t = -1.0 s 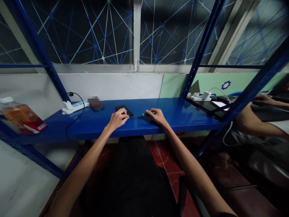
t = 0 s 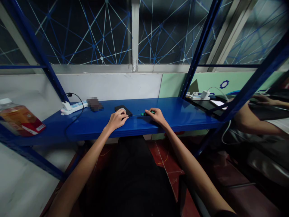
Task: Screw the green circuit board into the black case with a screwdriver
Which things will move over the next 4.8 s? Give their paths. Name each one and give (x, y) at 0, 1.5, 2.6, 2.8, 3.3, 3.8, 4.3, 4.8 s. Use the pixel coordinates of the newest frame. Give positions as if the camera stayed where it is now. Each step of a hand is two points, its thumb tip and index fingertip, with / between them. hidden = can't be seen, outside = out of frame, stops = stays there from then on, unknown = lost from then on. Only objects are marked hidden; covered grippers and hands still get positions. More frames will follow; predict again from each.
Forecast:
left hand: (128, 116)/(129, 117) (128, 117)/(124, 110) (130, 119)/(124, 112) (130, 119)/(124, 112) (130, 119)/(124, 112) (130, 119)/(124, 111) stops
right hand: (146, 110)/(149, 115) (150, 107)/(152, 114) (148, 110)/(150, 111) stops

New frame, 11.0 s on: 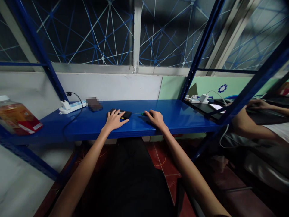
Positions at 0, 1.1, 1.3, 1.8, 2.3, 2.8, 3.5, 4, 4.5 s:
green and black screwdriver: (144, 114) (149, 111) (149, 112) (148, 113) (145, 114) (144, 116) stops
left hand: (128, 120)/(125, 112) (128, 119)/(124, 112) (128, 119)/(124, 112) (128, 119)/(125, 112) (127, 117)/(127, 113) (128, 118)/(129, 117) stops

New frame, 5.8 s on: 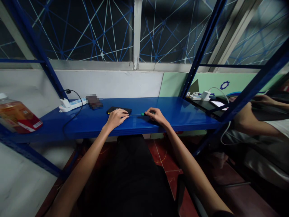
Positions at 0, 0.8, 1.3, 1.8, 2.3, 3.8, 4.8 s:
left hand: (128, 115)/(129, 116) (128, 117)/(128, 109) stops

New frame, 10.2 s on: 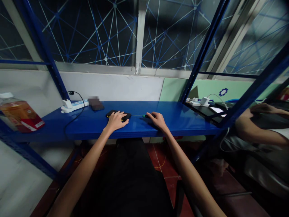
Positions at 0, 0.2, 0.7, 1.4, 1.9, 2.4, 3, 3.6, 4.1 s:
right hand: (147, 113)/(152, 119) (147, 113)/(151, 119) (146, 114)/(149, 118) (145, 117)/(147, 116) (146, 115)/(147, 115) (146, 119)/(146, 116) stops

